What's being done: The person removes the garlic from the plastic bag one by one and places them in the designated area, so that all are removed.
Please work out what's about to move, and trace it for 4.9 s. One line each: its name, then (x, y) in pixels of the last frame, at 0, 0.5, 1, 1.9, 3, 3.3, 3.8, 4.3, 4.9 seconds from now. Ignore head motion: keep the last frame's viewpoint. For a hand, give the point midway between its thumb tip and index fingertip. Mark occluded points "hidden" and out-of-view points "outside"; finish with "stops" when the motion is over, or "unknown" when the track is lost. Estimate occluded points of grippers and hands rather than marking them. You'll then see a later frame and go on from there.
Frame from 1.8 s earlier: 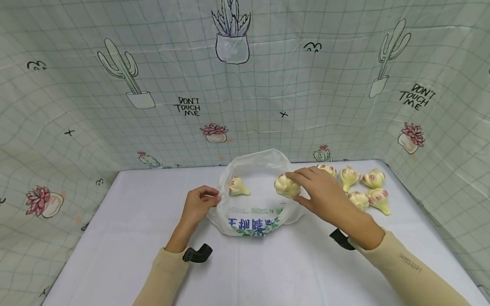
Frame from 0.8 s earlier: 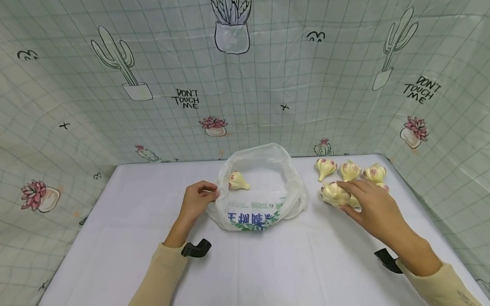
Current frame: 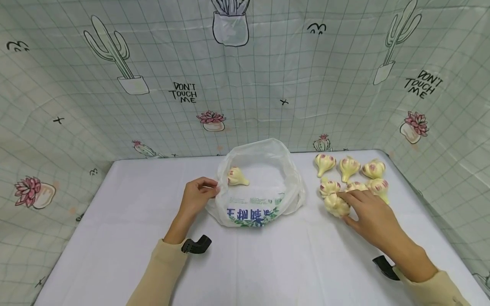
right hand: (340, 205) (338, 207) (336, 204) (317, 185) (265, 174) (255, 173) (243, 175) (238, 177) (237, 178)

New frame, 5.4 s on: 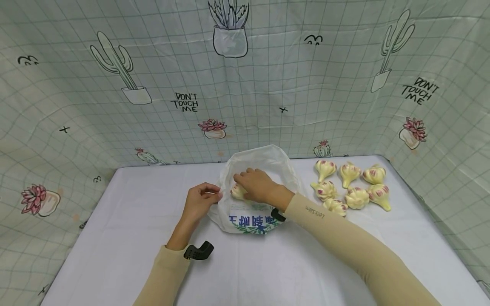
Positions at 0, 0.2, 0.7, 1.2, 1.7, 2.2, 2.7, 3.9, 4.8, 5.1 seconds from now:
garlic bulb: (240, 192) (241, 194) (244, 193) (252, 186) (275, 187) (297, 195) (319, 196) (358, 202) (366, 214) (364, 214)
right hand: (241, 188) (242, 191) (245, 190) (255, 187) (279, 189) (301, 196) (323, 199) (361, 203) (367, 213) (365, 213)

